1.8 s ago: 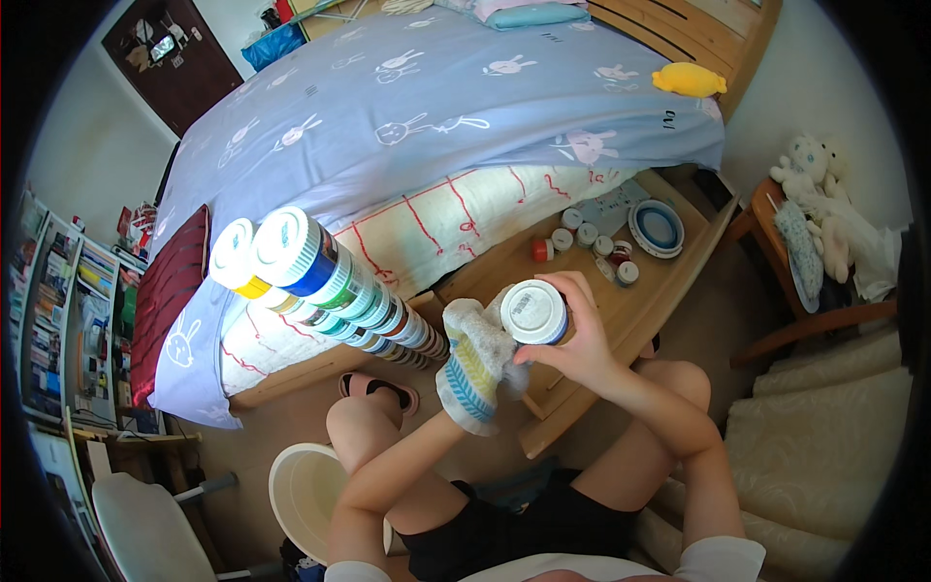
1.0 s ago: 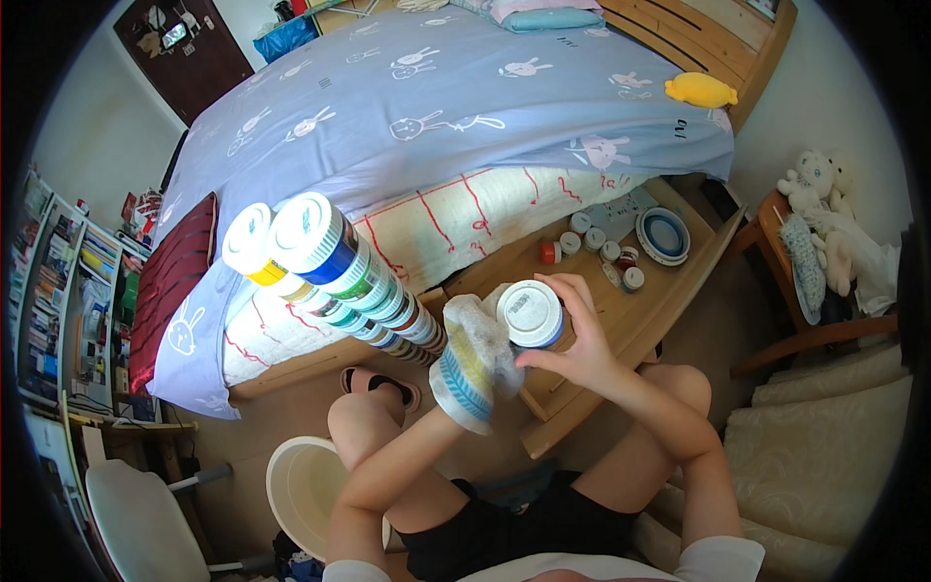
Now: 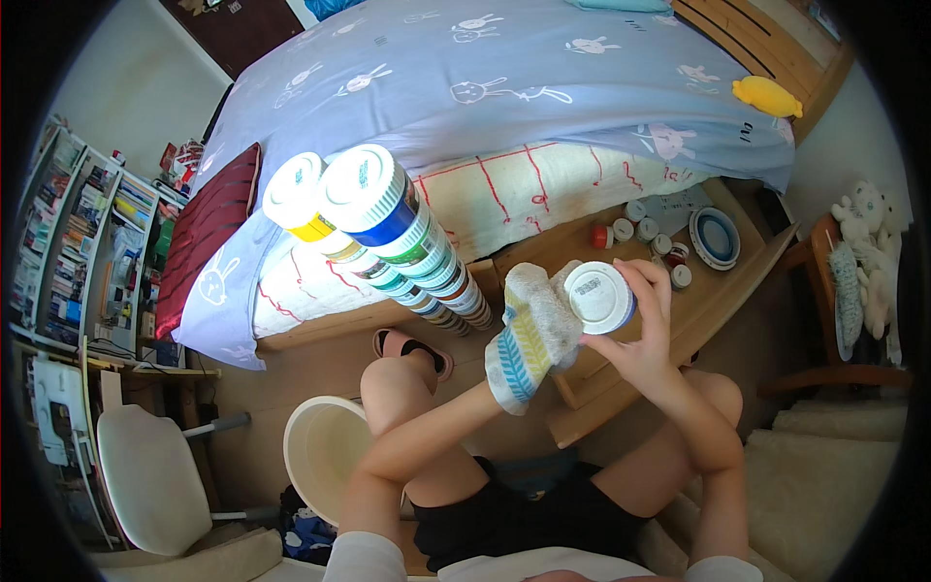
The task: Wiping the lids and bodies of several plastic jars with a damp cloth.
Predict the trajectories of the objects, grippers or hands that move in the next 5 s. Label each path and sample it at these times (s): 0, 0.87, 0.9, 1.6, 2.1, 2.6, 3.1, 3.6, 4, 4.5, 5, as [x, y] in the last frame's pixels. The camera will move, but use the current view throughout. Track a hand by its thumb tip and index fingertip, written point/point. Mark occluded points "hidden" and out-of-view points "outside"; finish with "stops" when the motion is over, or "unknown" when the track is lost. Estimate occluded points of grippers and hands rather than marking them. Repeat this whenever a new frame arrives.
light blue paint jar with white lid: [599, 297] [596, 306] [595, 307] [592, 322] [599, 321] [634, 276] [610, 306] [602, 324] [588, 352] [601, 341] [632, 301]
white cloth with blue and yellow stripes: [531, 333] [518, 338] [519, 338] [513, 337] [524, 320] [526, 312] [535, 333] [535, 345] [518, 338] [529, 331] [533, 323]
left hand: [566, 338]/[554, 302] [566, 330]/[567, 295] [568, 330]/[567, 295] [568, 346]/[561, 302] [583, 326]/[578, 295] [575, 327]/[579, 305] [598, 324]/[593, 290] [593, 342]/[588, 307] [561, 335]/[565, 312] [587, 338]/[591, 295] [571, 339]/[575, 305]
right hand: [579, 338]/[617, 266] [575, 346]/[615, 275] [575, 346]/[614, 276] [572, 354]/[612, 292] [584, 367]/[613, 280] [622, 313]/[647, 237] [595, 339]/[625, 261] [582, 353]/[626, 295] [585, 386]/[587, 324] [599, 394]/[607, 273] [625, 347]/[632, 247]

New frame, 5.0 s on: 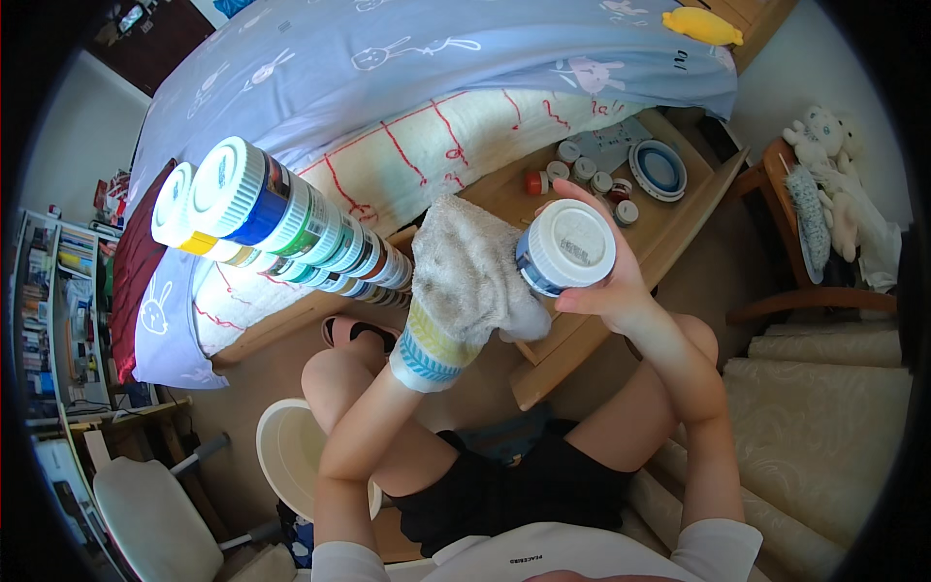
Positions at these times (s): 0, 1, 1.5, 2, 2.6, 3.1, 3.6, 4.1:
light blue paint jar with white lid: [566, 249] [517, 359] [521, 351] [558, 267] [553, 260] [552, 282] [549, 278] [539, 301]
white cloth with blue and yellow stripes: [463, 288] [448, 312] [449, 305] [465, 297] [475, 307] [469, 313] [473, 317] [460, 317]
left hand: [507, 298]/[505, 262] [509, 306]/[514, 284] [516, 299]/[517, 282] [517, 305]/[505, 257] [546, 307]/[529, 248] [518, 302]/[512, 256] [538, 301]/[530, 258] [518, 303]/[516, 265]
right hand: [564, 303]/[559, 188] [530, 392]/[484, 291] [533, 384]/[494, 287] [553, 324]/[558, 213] [525, 322]/[564, 223] [521, 352]/[555, 215] [512, 345]/[550, 229] [514, 360]/[533, 258]

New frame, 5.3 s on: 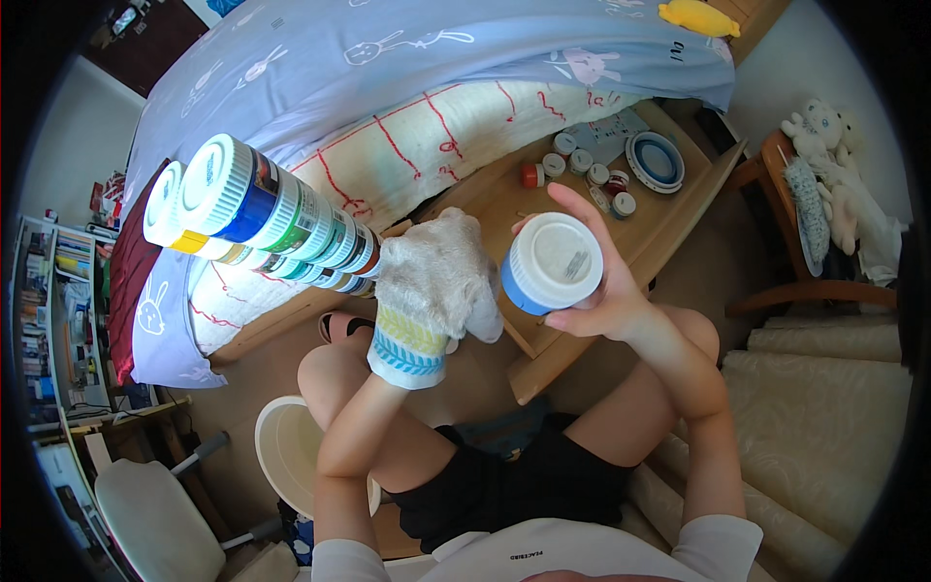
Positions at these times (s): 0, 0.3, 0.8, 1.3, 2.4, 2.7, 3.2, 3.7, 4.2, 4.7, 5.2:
light blue paint jar with white lid: [553, 263] [532, 272] [532, 279] [483, 390] [538, 264] [529, 277] [520, 289] [540, 273] [538, 247] [570, 211] [566, 238]
white cloth with blue and yellow stripes: [433, 294] [450, 314] [450, 314] [454, 309] [446, 293] [441, 293] [434, 298] [433, 284] [444, 284] stops
left hand: [480, 305]/[479, 246] [513, 318]/[509, 255] [512, 296]/[504, 237] [507, 308]/[509, 276] [517, 288]/[492, 249] [523, 311]/[507, 228] [500, 301]/[491, 254] [500, 296]/[505, 267] [534, 296]/[502, 229] [509, 282]/[509, 237] [508, 291]/[511, 253]
right hand: [555, 320]/[548, 191] [527, 315]/[535, 219] [507, 311]/[553, 239] [504, 407]/[483, 350] [530, 310]/[536, 216] [523, 319]/[531, 232] [521, 326]/[524, 245] [533, 342]/[537, 214] [588, 245]/[517, 207] [612, 186]/[528, 196] [629, 205]/[522, 210]

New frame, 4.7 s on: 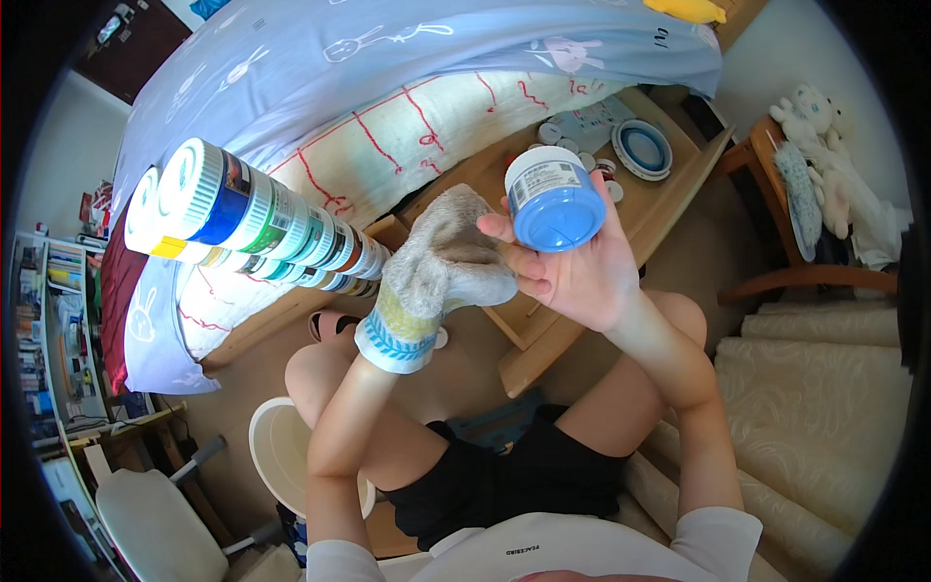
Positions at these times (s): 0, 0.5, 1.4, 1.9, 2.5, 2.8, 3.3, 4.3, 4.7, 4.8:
light blue paint jar with white lid: [554, 199] [550, 227] [515, 247] [547, 234] [544, 254] [539, 250] [529, 257] [520, 282] stops
white cloth with blue and yellow stripes: [433, 275] [434, 277] [453, 301] [451, 273] [429, 277] [440, 284] [436, 291] [436, 302] stops
left hand: [494, 274]/[493, 227] [493, 283]/[495, 244] [526, 278]/[485, 219] [539, 263]/[504, 233] [483, 287]/[449, 255] [513, 289]/[500, 233] [524, 297]/[488, 219] [523, 333]/[503, 226] [522, 345]/[512, 231] [517, 337]/[502, 235]
right hand: [597, 172]/[509, 185] [614, 190]/[504, 199] [518, 276]/[525, 203] [599, 212]/[520, 208] [534, 313]/[553, 187] [522, 313]/[549, 189] [519, 328]/[509, 219] [514, 367]/[527, 243] [502, 362]/[523, 272] [502, 361]/[524, 281]

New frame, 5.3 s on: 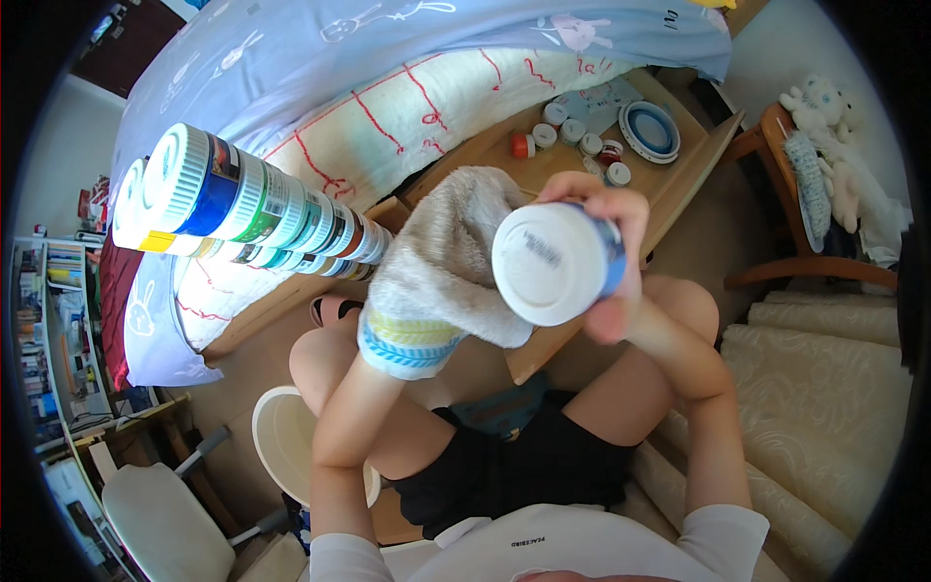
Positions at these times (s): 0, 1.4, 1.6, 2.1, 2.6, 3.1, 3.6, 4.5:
light blue paint jar with white lid: [559, 262] [547, 256] [547, 240] [553, 253] [568, 232] [577, 222] [553, 220] [561, 201]
white cloth with blue and yellow stripes: [439, 272] [438, 296] [439, 299] [445, 300] [413, 271] [428, 290] [458, 296] [430, 297]
left hand: [524, 287]/[531, 238] [488, 303]/[485, 268] [501, 290]/[493, 277] [498, 284]/[501, 264] [467, 278]/[478, 251] [466, 291]/[482, 240] [470, 298]/[459, 233] [462, 266]/[454, 227]
right hand: [587, 367]/[592, 217] [573, 222]/[525, 207] [553, 225]/[544, 190] [521, 294]/[559, 211] [651, 267]/[577, 153] [667, 209]/[565, 153] [555, 269]/[576, 167] [618, 155]/[548, 149]

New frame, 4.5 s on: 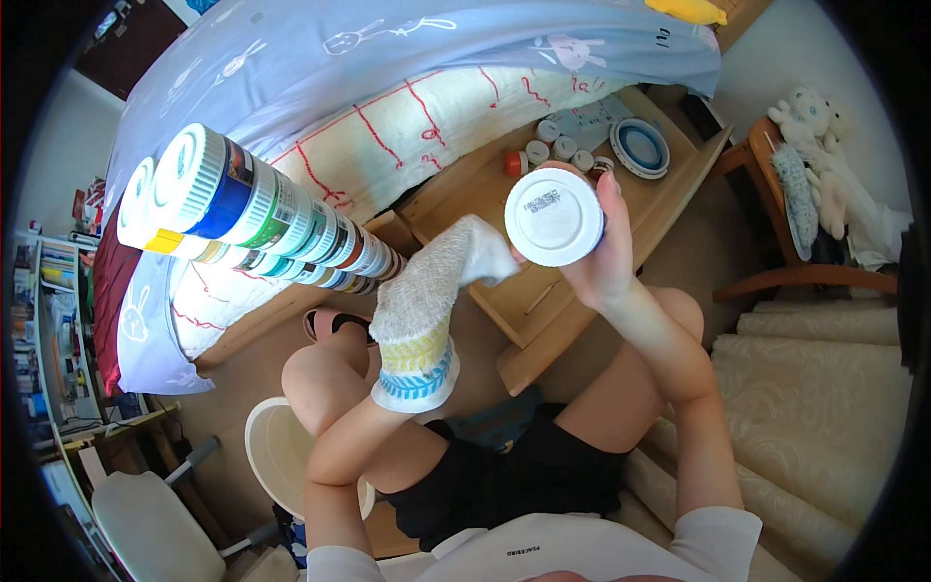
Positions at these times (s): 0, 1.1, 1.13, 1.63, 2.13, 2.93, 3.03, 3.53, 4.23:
light blue paint jar with white lid: [554, 217] hidden hidden [577, 190] [547, 235] [526, 246] [532, 240] [546, 226] [557, 221]
white cloth with blue and yellow stripes: [428, 310] [477, 298] [475, 300] [433, 300] [440, 283] [457, 288] [460, 284] [476, 283] [451, 267]
left hand: [459, 280]/[450, 242] [506, 249]/[506, 213] [503, 255]/[502, 220] [394, 298]/[438, 272] [468, 306]/[463, 276] [482, 311]/[482, 280] [486, 305]/[484, 274] [517, 247]/[511, 204] [430, 245]/[447, 232]
right hand: [609, 173]/[543, 168] [542, 228]/[499, 227] [538, 223]/[496, 221] [605, 141]/[552, 168] [564, 176]/[516, 205] [530, 204]/[511, 212] [530, 202]/[514, 209] [563, 181]/[528, 194] [580, 165]/[519, 196]

